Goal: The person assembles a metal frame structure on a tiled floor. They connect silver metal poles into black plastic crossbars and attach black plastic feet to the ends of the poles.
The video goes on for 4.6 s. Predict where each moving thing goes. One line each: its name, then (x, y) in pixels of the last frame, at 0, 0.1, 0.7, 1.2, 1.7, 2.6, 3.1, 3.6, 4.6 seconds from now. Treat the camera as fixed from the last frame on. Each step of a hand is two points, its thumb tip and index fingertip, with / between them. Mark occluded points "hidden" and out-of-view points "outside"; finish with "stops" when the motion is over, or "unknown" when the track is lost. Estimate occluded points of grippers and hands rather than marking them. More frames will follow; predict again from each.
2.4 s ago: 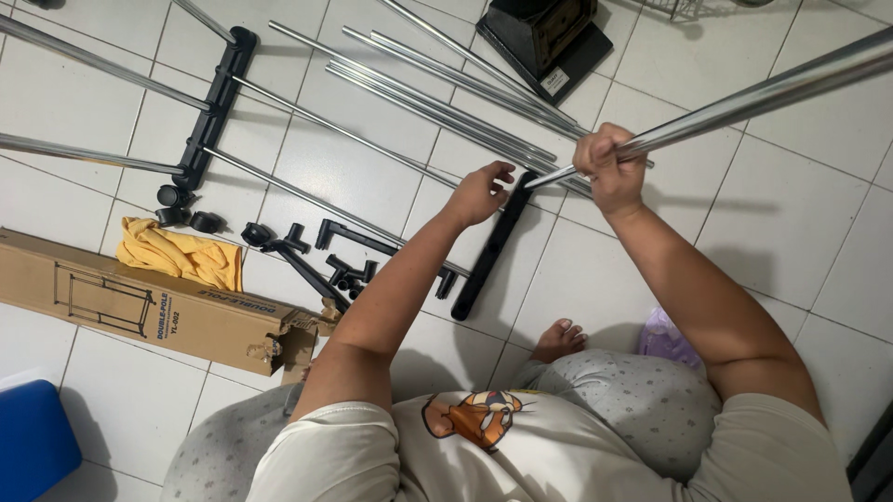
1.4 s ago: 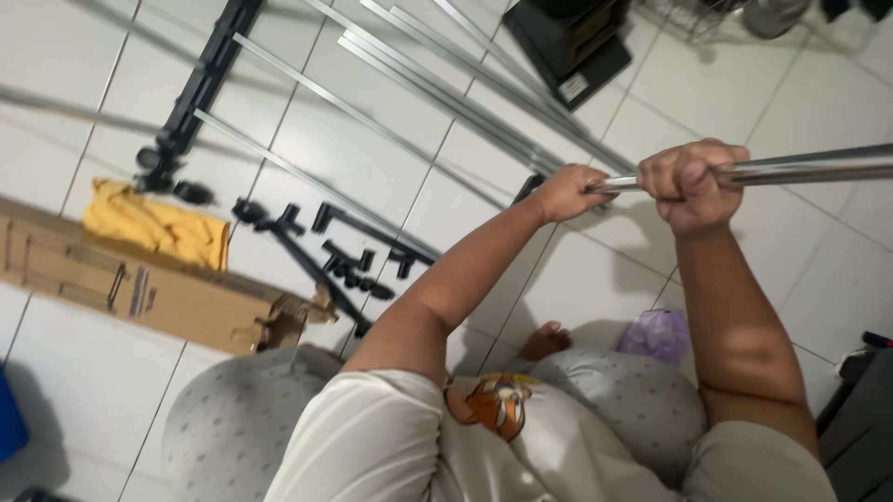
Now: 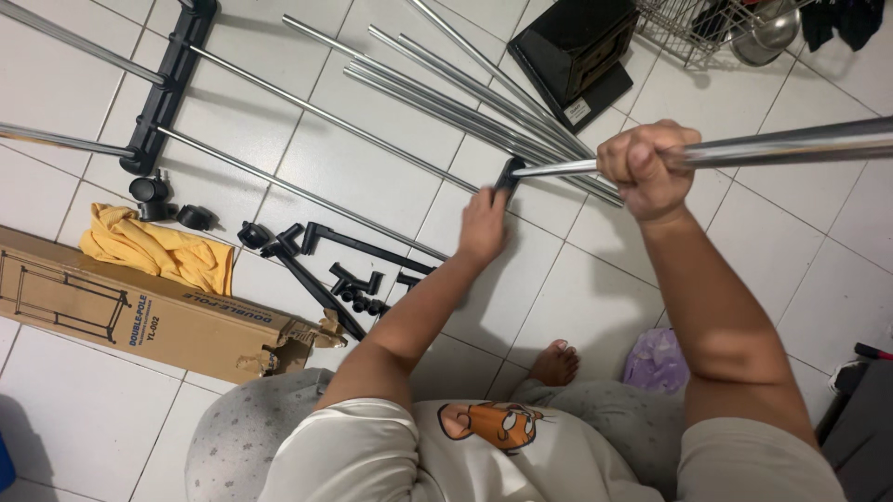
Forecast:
thick chrome pole: (705, 155) (714, 146) (805, 122) (820, 177) (720, 165) (641, 178) (681, 187) (736, 119) (746, 67)
black plastic base bar: (500, 202) (506, 239) (506, 239) (506, 239) (500, 245) (495, 247) (499, 253) (503, 238) (496, 240)
left hand: (507, 221)/(510, 185) (555, 207)/(551, 161) (606, 170)/(597, 173) (613, 188)/(601, 190) (529, 226)/(502, 182) (520, 230)/(511, 193) (551, 191)/(548, 180) (529, 199)/(520, 159) (479, 270)/(482, 242)
right hand: (644, 143)/(647, 178) (642, 141)/(646, 172) (816, 143)/(756, 155) (877, 205)/(792, 205) (696, 148)/(669, 174) (610, 173)/(614, 196) (608, 159)/(612, 177) (567, 155)/(583, 141) (577, 196)/(591, 174)

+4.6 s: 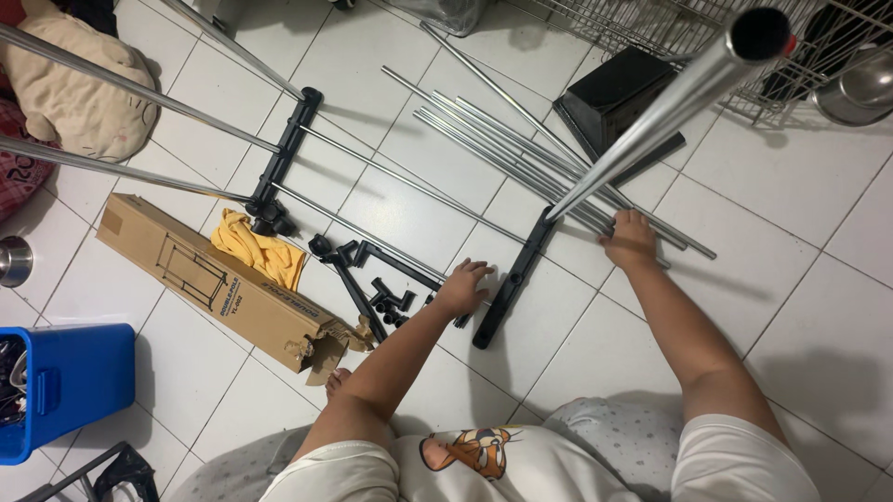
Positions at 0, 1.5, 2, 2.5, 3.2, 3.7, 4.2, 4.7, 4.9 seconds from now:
long thin chrome pole: (537, 125) (537, 125) (529, 119) (430, 124) (266, 147) (337, 151) (367, 147) (371, 142) (383, 154)
thin chrome pole: hidden hidden hidden hidden hidden hidden (573, 165) (572, 160) (625, 146)
left hand: (485, 294)/(492, 269) (479, 282)/(481, 260) (482, 248)/(480, 230) (502, 138)/(495, 129) (369, 177)/(368, 172) (411, 191)/(412, 186) (432, 200)/(433, 195) (436, 198)/(437, 194) (427, 190)/(429, 186)
right hand: (598, 239)/(616, 218) (605, 202)/(624, 188) (640, 213)/(643, 212) (629, 208)/(635, 198) (603, 232)/(602, 218) (602, 238)/(605, 225) (629, 213)/(636, 200) (632, 215)/(643, 207) (655, 210)/(654, 218)

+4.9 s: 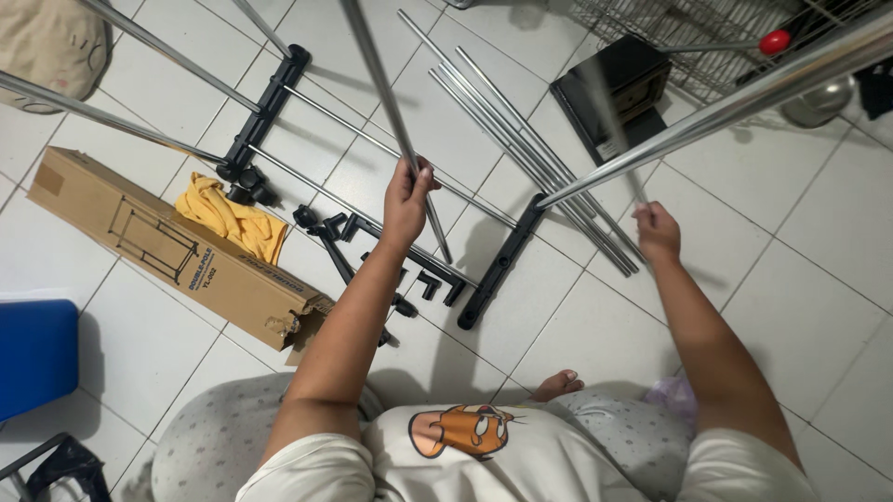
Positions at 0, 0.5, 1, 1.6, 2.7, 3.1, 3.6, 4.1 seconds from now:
long thin chrome pole: (398, 128) (410, 158) (402, 171) (398, 169) (387, 165) (381, 176) (364, 180) (378, 179)
thin chrome pole: (618, 139) (662, 273) (623, 251) (620, 237) (705, 245) (561, 152) (554, 149) hidden
left hand: (429, 171)/(431, 167) (411, 156)/(416, 150) (392, 147)/(399, 145) (389, 148)/(396, 146) (385, 151)/(391, 155) (388, 173)/(394, 180) (376, 182)/(381, 190) (386, 180)/(391, 186)
right hand: (640, 205)/(637, 213) (583, 267)/(587, 267) (502, 269)/(501, 270) (490, 266)/(491, 268) (669, 253)/(669, 256) (617, 239)/(615, 218) (577, 231)/(581, 222) (589, 251)/(597, 236)

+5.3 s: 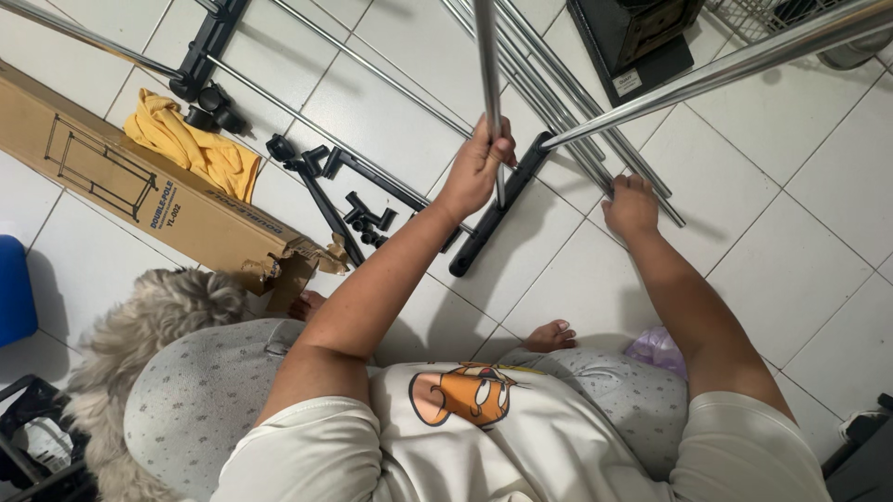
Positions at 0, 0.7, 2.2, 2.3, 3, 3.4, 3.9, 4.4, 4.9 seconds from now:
long thin chrome pole: (493, 105) (489, 83) (477, 94) stops
black plastic base bar with rods: (208, 42) (208, 42) (240, 9) (233, 9) (184, 2) (176, 4) (124, 2) (189, 7) (196, 13)
left hand: (510, 138)/(511, 136) (488, 95)/(495, 86) (254, 102)/(248, 98) (258, 103)/(251, 99) (263, 104)/(248, 91) (265, 100)/(251, 91) (285, 56)/(261, 38) (285, 59)/(283, 44) (283, 58)/(279, 40)
right hand: (604, 203)/(619, 182) (530, 214)/(540, 184) (130, 55)/(147, 27) (120, 23)/(161, 46) (127, 17)/(183, 54) (156, 25)/(182, 24) outside outside outside

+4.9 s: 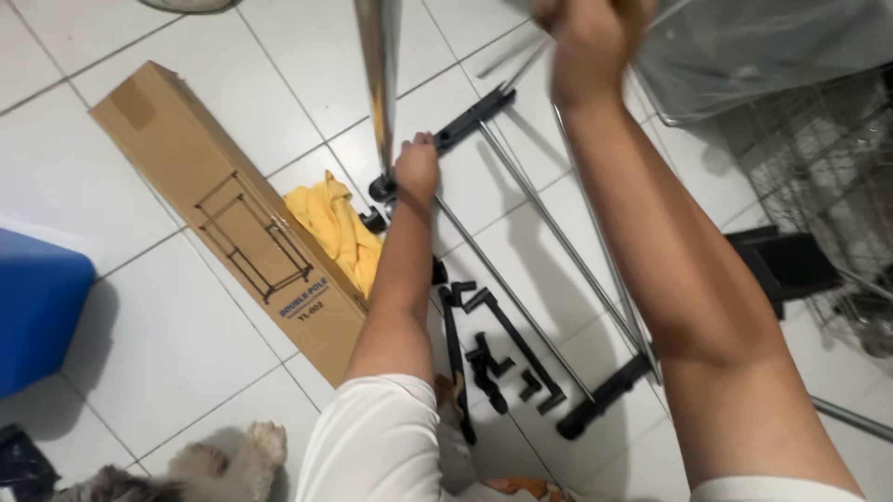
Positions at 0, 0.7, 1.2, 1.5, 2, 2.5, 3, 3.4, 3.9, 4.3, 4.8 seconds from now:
black plastic base bar: (608, 393) (608, 393) (608, 393) (608, 393) (614, 393) (608, 367) (630, 343) (653, 335) (771, 385) stops
thick chrome pole: (558, 28) outside outside outside outside outside (849, 467) (842, 476) (838, 446) outside (884, 489)
black plastic base bar with rods: (446, 139) (493, 288) (493, 288) (493, 288) (439, 229) (411, 139) (355, 110) (338, 101) (495, 160) stops
thin chrome cross rod: (513, 297) (513, 297) (467, 257) (463, 255) (461, 239) (446, 212) (443, 182) (448, 172) (466, 198) stops
left hand: (422, 141)/(425, 123) (534, 280)/(556, 245) (524, 334)/(525, 329) (523, 340)/(522, 337) (528, 328)/(526, 328) (520, 299)/(521, 287) (527, 267)/(530, 259) (526, 255)/(528, 250) (693, 301)/(700, 298) outside outside/(809, 496)
right hand: outside/(593, 22) (711, 470)/(697, 483) (625, 465)/(632, 480) (620, 473)/(625, 484) (626, 465)/(626, 480) (603, 389)/(600, 414) (636, 359)/(630, 381) (654, 356)/(641, 377) (612, 337)/(606, 357) (666, 389)/(623, 357) (623, 344)/(597, 313)

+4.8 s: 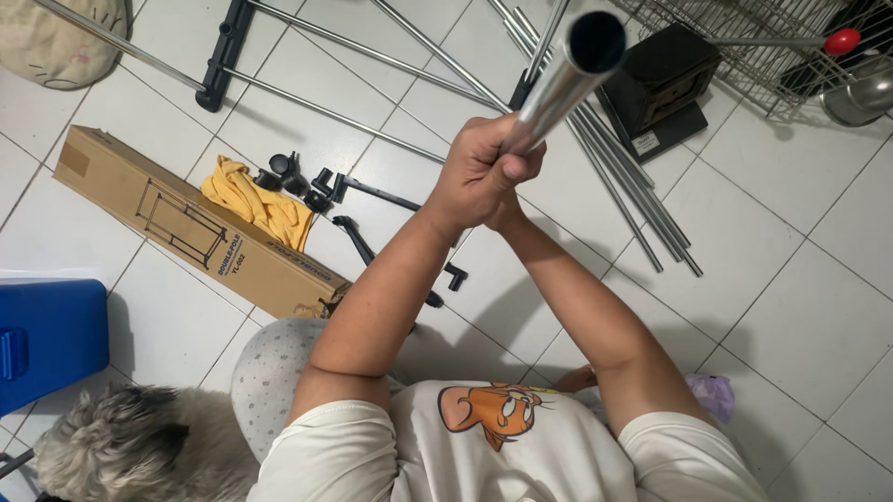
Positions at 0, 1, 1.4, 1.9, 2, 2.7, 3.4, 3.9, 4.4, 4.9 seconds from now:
thick chrome pole: (544, 109) (481, 187) (558, 136) (521, 154) (517, 140) (513, 159) (536, 114) (542, 116) (565, 117) (547, 98)
left hand: (519, 165)/(533, 162) (495, 229)/(496, 207) (513, 198)/(534, 172) (509, 198)/(500, 192) (504, 192)/(493, 186) (503, 198)/(496, 190) (552, 152)/(547, 141) (544, 145)/(547, 137) (557, 144)/(540, 152) (484, 170)/(472, 107)
right hand: (491, 165)/(473, 155) (464, 219)/(460, 183) (531, 193)/(491, 182) (489, 172)/(471, 160) (482, 175)/(468, 162) (479, 184)/(470, 173) (460, 180)/(465, 158) (478, 174)/(476, 174) (471, 163)/(474, 149) (477, 247)/(485, 230)

